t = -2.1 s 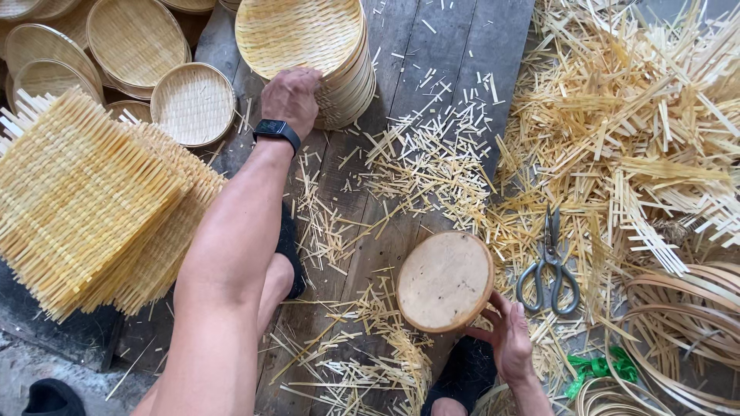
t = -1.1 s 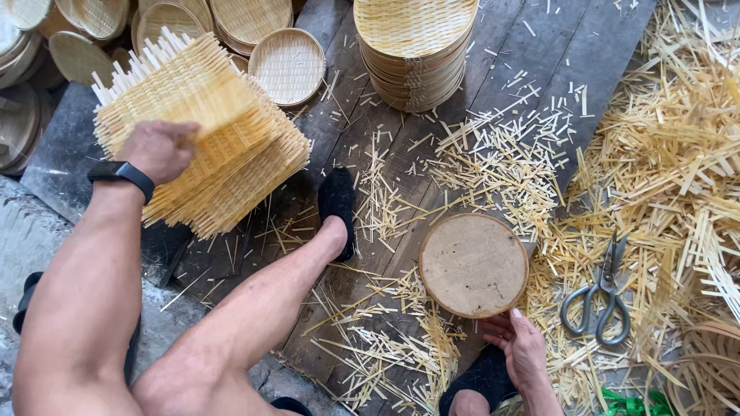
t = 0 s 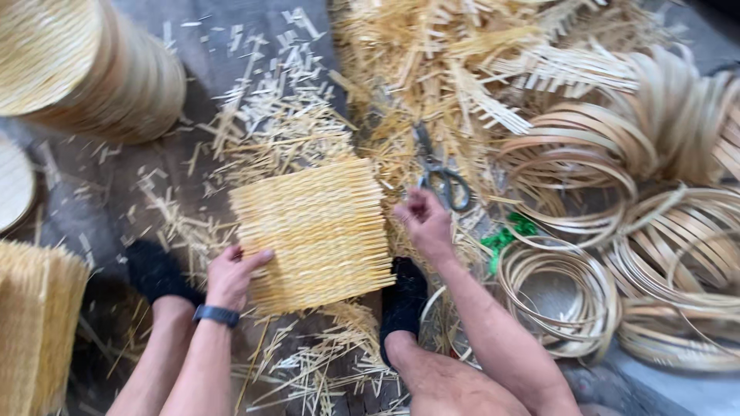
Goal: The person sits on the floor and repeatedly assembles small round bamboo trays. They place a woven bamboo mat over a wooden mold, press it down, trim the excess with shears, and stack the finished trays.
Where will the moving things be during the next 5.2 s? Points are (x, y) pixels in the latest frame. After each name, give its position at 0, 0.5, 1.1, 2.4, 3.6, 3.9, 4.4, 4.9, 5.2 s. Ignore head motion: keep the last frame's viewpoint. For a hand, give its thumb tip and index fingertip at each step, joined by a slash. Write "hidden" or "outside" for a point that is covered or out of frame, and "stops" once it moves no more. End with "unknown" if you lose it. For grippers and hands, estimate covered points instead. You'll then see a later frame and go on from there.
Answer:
woven bamboo mat: (312, 235) (315, 230) (315, 230) (315, 230) (315, 230) (315, 230) (332, 224) (323, 226) (316, 236)
thin bamboo hoop: hidden hidden (438, 130) (310, 239) (317, 227) (314, 241) (321, 235) (315, 239) (311, 235)
left hand: (269, 255)/(257, 244) (214, 234)/(164, 227) (346, 231)/(340, 206) (261, 247)/(256, 240) (273, 246)/(265, 238) (263, 248)/(256, 238) (306, 191)/(307, 184) (303, 185)/(302, 186) (301, 181)/(304, 187)
right hand: (399, 209)/(410, 193) (487, 266)/(490, 246) (492, 179)/(487, 181) (366, 211)/(367, 205) (367, 206)/(370, 200) (357, 223)/(364, 207) (321, 294)/(298, 251) (315, 293)/(300, 252) (318, 180)/(315, 174)

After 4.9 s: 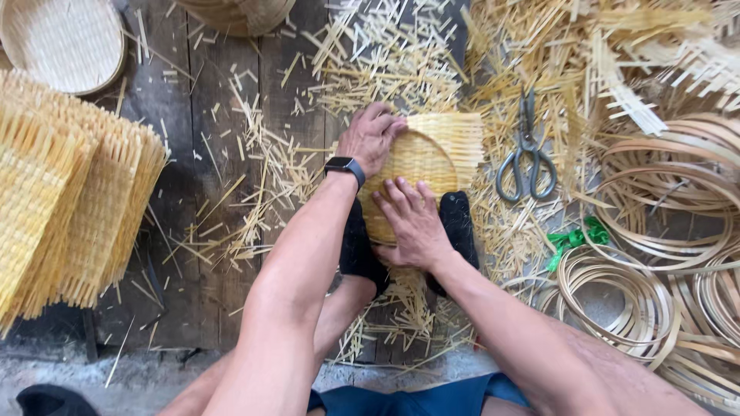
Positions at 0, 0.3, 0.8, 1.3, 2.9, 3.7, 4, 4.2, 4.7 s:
woven bamboo mat: (414, 173) (404, 182) (402, 187) (400, 193) (396, 260) (418, 204) (427, 204) (415, 198) (411, 187)
thin bamboo hoop: (407, 186) (404, 179) (403, 184) (401, 193) (396, 261) (418, 204) (427, 204) (415, 198) (411, 187)
metal shears: (526, 153) (526, 153) (526, 153) (526, 153) (526, 153) (526, 153) (526, 153) (526, 153) (523, 167)
left hand: (406, 120)/(400, 120) (405, 115)/(402, 122) (409, 114)/(389, 134) (407, 124)/(389, 128) (457, 353)/(455, 352) (378, 158)/(356, 156) (313, 170)/(335, 170) (342, 170)/(341, 167) (432, 200)/(374, 145)
right hand: (381, 240)/(381, 193) (428, 120)/(426, 112) (434, 128)/(435, 153) (444, 106)/(430, 118) (585, 247)/(594, 225) (457, 207)/(461, 194) (515, 197)/(490, 180) (490, 197)/(472, 188) (514, 207)/(527, 193)

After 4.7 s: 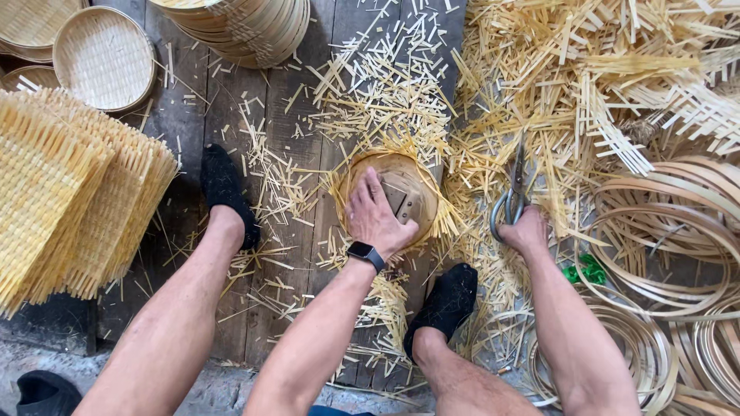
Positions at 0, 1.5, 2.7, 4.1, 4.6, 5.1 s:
round wooden mold: (395, 199) (402, 204) (406, 214) (392, 208) (394, 208) (400, 213)
woven bamboo mat: (393, 201) (401, 204) (407, 212) (394, 207) (396, 207) (403, 214)
thin bamboo hoop: (393, 201) (401, 204) (407, 212) (394, 207) (396, 207) (403, 214)
metal shears: (513, 194) (472, 211) (468, 198) (473, 197) (472, 201) (468, 193)
left hand: (418, 218)/(366, 166) (414, 234)/(397, 170) (404, 245)/(413, 179) (406, 242)/(419, 200) (408, 228)/(392, 175) (398, 238)/(422, 192)
right hand: (504, 232)/(517, 219) (485, 220)/(498, 220) (482, 207)/(504, 198) (495, 196)/(504, 198) (480, 206)/(497, 197) (481, 205)/(504, 193)

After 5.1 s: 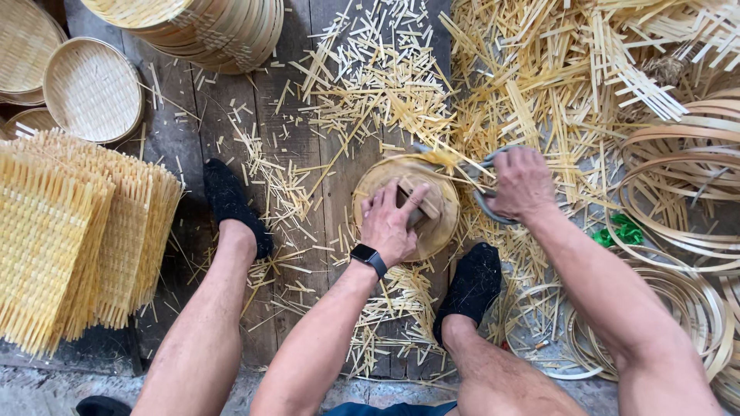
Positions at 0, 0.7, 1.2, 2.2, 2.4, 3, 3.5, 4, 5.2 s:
round wooden mold: (406, 206) (402, 212) (408, 223) (406, 225) (412, 212) (410, 211) (414, 212) (429, 207) (527, 200)
woven bamboo mat: (406, 208) (402, 212) (409, 220) (406, 225) (413, 215) (410, 212) (401, 203) (422, 190) (371, 188)
thin bamboo hoop: (406, 208) (402, 212) (409, 220) (406, 225) (413, 215) (410, 212) (401, 203) (422, 190) (371, 188)
metal shears: (474, 173) (490, 168) (535, 174) stops
left hand: (408, 231)/(424, 182) (398, 233)/(427, 195) (419, 171)/(412, 166) (364, 212)/(352, 208) (377, 233)/(379, 229) (390, 245)/(389, 241) (379, 244)/(367, 216) (398, 205)/(390, 185) (425, 207)/(415, 185)
right hand: (489, 183)/(512, 168) (505, 173)/(524, 177) (457, 207)/(461, 209) (453, 230)/(453, 233) (450, 241)/(446, 243) (440, 236)/(438, 241) (451, 222)/(450, 209) (419, 225)/(454, 202) (547, 221)/(527, 192)

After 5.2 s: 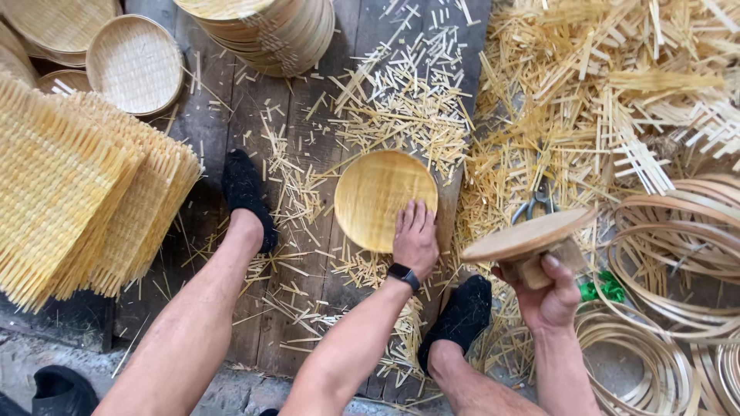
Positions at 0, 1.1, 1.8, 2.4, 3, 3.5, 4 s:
round wooden mold: (532, 240) (478, 238) (434, 220) (444, 249) hidden hidden hidden
woven bamboo mat: (385, 200) outside outside (231, 3) stops
thin bamboo hoop: (385, 200) outside outside outside hidden hidden hidden
woven bamboo mat: (55, 191) (55, 191) (55, 191) (34, 176) (391, 200) (411, 215) (385, 206)
left hand: (431, 230)/(427, 206) (242, 37)/(258, 21) (236, 42)/(241, 13) (108, 240)/(64, 208) (348, 270)/(359, 248) (363, 216)/(352, 201) (347, 216)/(337, 200)
right hand: (549, 262)/(533, 234) (501, 260)/(490, 231) (452, 240)/(439, 211) (491, 254)/(474, 238) (485, 227)/(464, 220) (461, 221)/(468, 212) (663, 268)/(670, 268)

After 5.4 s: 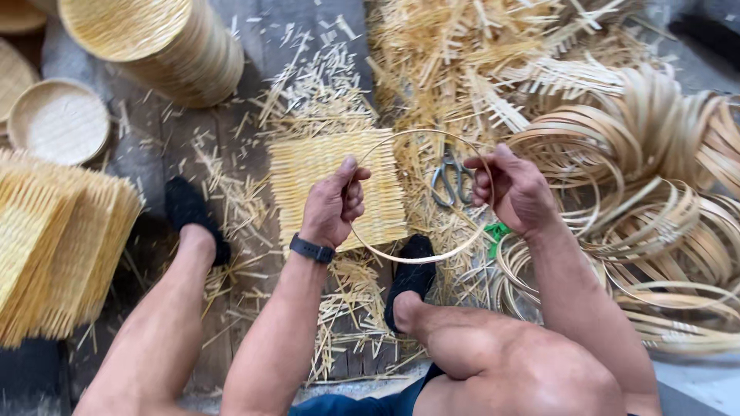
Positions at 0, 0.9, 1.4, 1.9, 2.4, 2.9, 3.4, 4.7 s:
woven bamboo mat: (335, 191) (335, 191) (335, 191) (335, 191) (335, 191) (335, 191) (335, 191) (350, 161)
thin bamboo hoop: (421, 195) (381, 255) (407, 267) (356, 196) (341, 190) (342, 188) (345, 190) (347, 174)
left hand: (345, 159)/(364, 175) (323, 135)/(357, 173) (327, 145)/(356, 196) (282, 155)/(292, 177) (287, 187)/(286, 184) (298, 195)/(290, 194) (301, 198)/(292, 197) (333, 133)/(333, 131)
right hand: (502, 150)/(480, 168) (392, 222)/(367, 206) (362, 190)/(351, 173) (420, 137)/(415, 162) (391, 180)/(393, 172) (392, 179)/(393, 174) (391, 180)/(395, 175) (323, 233)/(318, 192)

